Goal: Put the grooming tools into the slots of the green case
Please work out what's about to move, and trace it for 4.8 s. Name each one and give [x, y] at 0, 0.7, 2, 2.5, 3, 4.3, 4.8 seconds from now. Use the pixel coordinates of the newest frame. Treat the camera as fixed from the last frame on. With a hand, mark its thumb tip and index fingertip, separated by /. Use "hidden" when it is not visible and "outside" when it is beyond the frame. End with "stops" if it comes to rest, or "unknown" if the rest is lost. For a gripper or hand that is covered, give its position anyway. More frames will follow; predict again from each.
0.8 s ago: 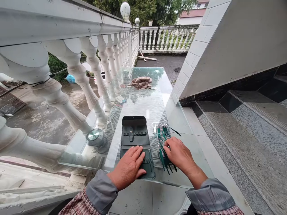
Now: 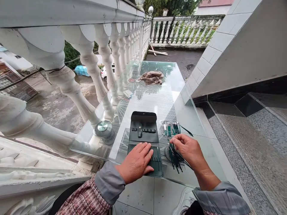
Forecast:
thin green metal pick: [170, 144] [160, 151] [156, 152] [157, 152] [156, 153] [157, 154] [158, 155]
left hand: [154, 171]/[153, 152] [154, 172]/[153, 152] [155, 171]/[154, 152] [154, 172]/[154, 152] [154, 173]/[154, 152] [157, 184]/[154, 154] [157, 184]/[155, 154]
right hand: [172, 139]/[173, 142] [160, 141]/[161, 141] [156, 140]/[153, 139] [155, 140]/[154, 141] [154, 141]/[153, 141] [155, 142]/[156, 144] [156, 142]/[157, 144]

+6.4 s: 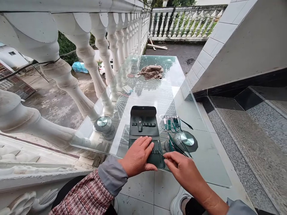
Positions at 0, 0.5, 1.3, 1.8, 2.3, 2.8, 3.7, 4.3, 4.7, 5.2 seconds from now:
thin green metal pick: [161, 154] [162, 158] [159, 154] [161, 160] [161, 155] [160, 154] stops
right hand: [166, 160]/[163, 161] [167, 162]/[164, 166] [163, 162]/[158, 157] [167, 174]/[161, 168] [165, 166]/[165, 166] [164, 165]/[165, 165] [168, 156]/[164, 157] [166, 160]/[159, 158] [191, 142]/[189, 138] [182, 151]/[183, 153]

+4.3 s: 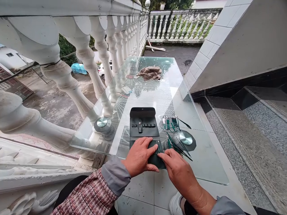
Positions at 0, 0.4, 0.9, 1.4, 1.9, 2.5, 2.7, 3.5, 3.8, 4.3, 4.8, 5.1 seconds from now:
slim green manicure tool: hidden hidden [183, 147] [183, 141] [180, 135] [165, 139] [153, 141] [131, 147] [131, 149] [132, 155] stops
left hand: [158, 176]/[158, 146] [158, 176]/[157, 144] [157, 175]/[157, 142] [156, 175]/[154, 141] [140, 142]/[142, 135] [130, 140]/[133, 142] [130, 146]/[131, 146] [131, 162]/[132, 129] [131, 162]/[132, 130] [130, 145]/[132, 142] stops
right hand: [165, 159]/[158, 157] [189, 140]/[187, 137] [181, 149]/[181, 152] [185, 144]/[187, 148] [179, 138]/[179, 130] [167, 131]/[169, 126] [156, 133]/[158, 129] [131, 138]/[129, 139] [131, 140]/[129, 144] [138, 142]/[136, 144] [134, 162]/[133, 166] [133, 166]/[131, 166]

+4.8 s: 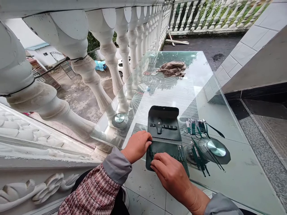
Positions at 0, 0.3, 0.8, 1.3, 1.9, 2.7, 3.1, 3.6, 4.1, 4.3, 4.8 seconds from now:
slim green manicure tool: [151, 153] [151, 154] [150, 155] [150, 156] [149, 156] [149, 157] [150, 160] stops
right hand: [155, 164]/[153, 168] [154, 168]/[150, 167] [156, 164]/[152, 164] [155, 164]/[154, 166] [156, 163]/[155, 167] [150, 167]/[155, 169] [152, 170]/[156, 171] [185, 152]/[182, 153] [230, 153]/[227, 149] [221, 158]/[220, 160] [207, 161]/[208, 163]

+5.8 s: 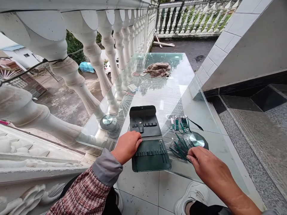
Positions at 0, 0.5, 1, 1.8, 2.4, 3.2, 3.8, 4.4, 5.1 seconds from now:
green-handled nail file: hidden [189, 152] [184, 138] [156, 139] [140, 144] [137, 147] [138, 147] [138, 154] [139, 154]
left hand: [140, 140]/[138, 142] [141, 139]/[139, 142] [148, 141]/[146, 142] [144, 143]/[141, 145] [136, 143]/[135, 142] [136, 141]/[135, 141] [134, 139]/[134, 141] [133, 140]/[133, 141] [135, 137]/[134, 140]
right hand: [189, 155]/[191, 160] [191, 152]/[193, 157] [181, 140]/[181, 141] [160, 131]/[161, 129] [142, 136]/[143, 133] [139, 137]/[135, 135] [138, 136]/[135, 137] [138, 142]/[134, 145] [183, 132]/[182, 132]

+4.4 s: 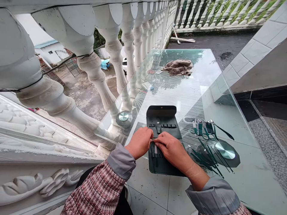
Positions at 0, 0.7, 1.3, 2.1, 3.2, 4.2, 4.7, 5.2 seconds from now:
green flat-tipped cuticle pusher: hidden hidden hidden hidden [216, 162] [177, 159] [176, 165] [178, 174]
left hand: [150, 139]/[151, 139] [153, 136]/[152, 139] [156, 135]/[153, 138] [156, 136]/[153, 138] [156, 136]/[154, 138] [176, 149]/[167, 152] [175, 149]/[170, 150] [160, 141]/[159, 140]
right hand: [157, 142]/[152, 144] [215, 137]/[213, 137] [223, 158]/[224, 165] [216, 159]/[216, 163] [223, 163]/[223, 168] [180, 165]/[177, 166] [177, 179]/[178, 183] [183, 189]/[182, 189]

